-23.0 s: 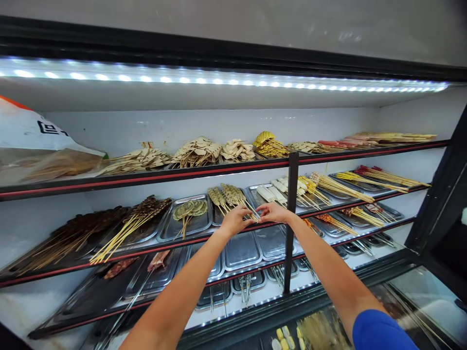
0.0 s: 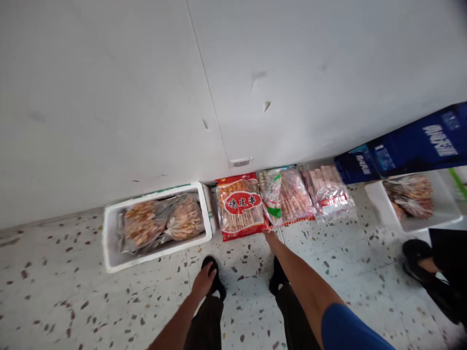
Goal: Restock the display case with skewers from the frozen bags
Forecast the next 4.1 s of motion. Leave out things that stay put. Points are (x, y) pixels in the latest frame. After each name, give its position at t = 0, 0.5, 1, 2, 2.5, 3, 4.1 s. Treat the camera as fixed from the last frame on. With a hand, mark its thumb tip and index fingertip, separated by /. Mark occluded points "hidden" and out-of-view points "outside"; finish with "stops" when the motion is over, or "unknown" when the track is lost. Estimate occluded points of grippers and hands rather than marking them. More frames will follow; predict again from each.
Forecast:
red bag of frozen chicken skin skewers: (240, 205) (240, 204) (236, 193) (234, 191) (222, 195) (242, 211) (242, 214)
left hand: (213, 270)/(212, 263) (233, 246)/(230, 233) (234, 219)/(233, 216) (225, 199)/(224, 205) (220, 199)/(218, 204) (262, 250)/(262, 232) (262, 254)/(260, 238)

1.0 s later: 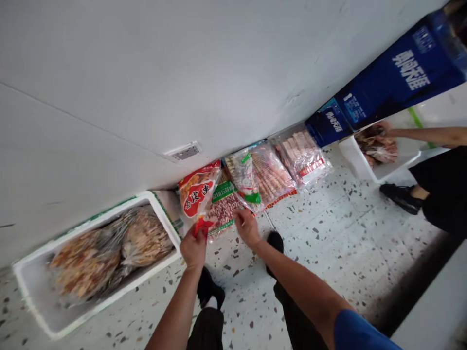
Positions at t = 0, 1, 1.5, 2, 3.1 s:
red bag of frozen chicken skin skewers: (198, 195) (191, 196) (174, 206) (214, 213) (217, 214)
left hand: (200, 229)/(200, 225) (173, 213)/(176, 220) (165, 215)/(165, 223) (247, 249)/(243, 229) (248, 253)/(243, 235)
right hand: (238, 217)/(235, 213) (237, 225)/(240, 228) (202, 209)/(194, 218) (243, 211)/(241, 211) (243, 217)/(245, 218)

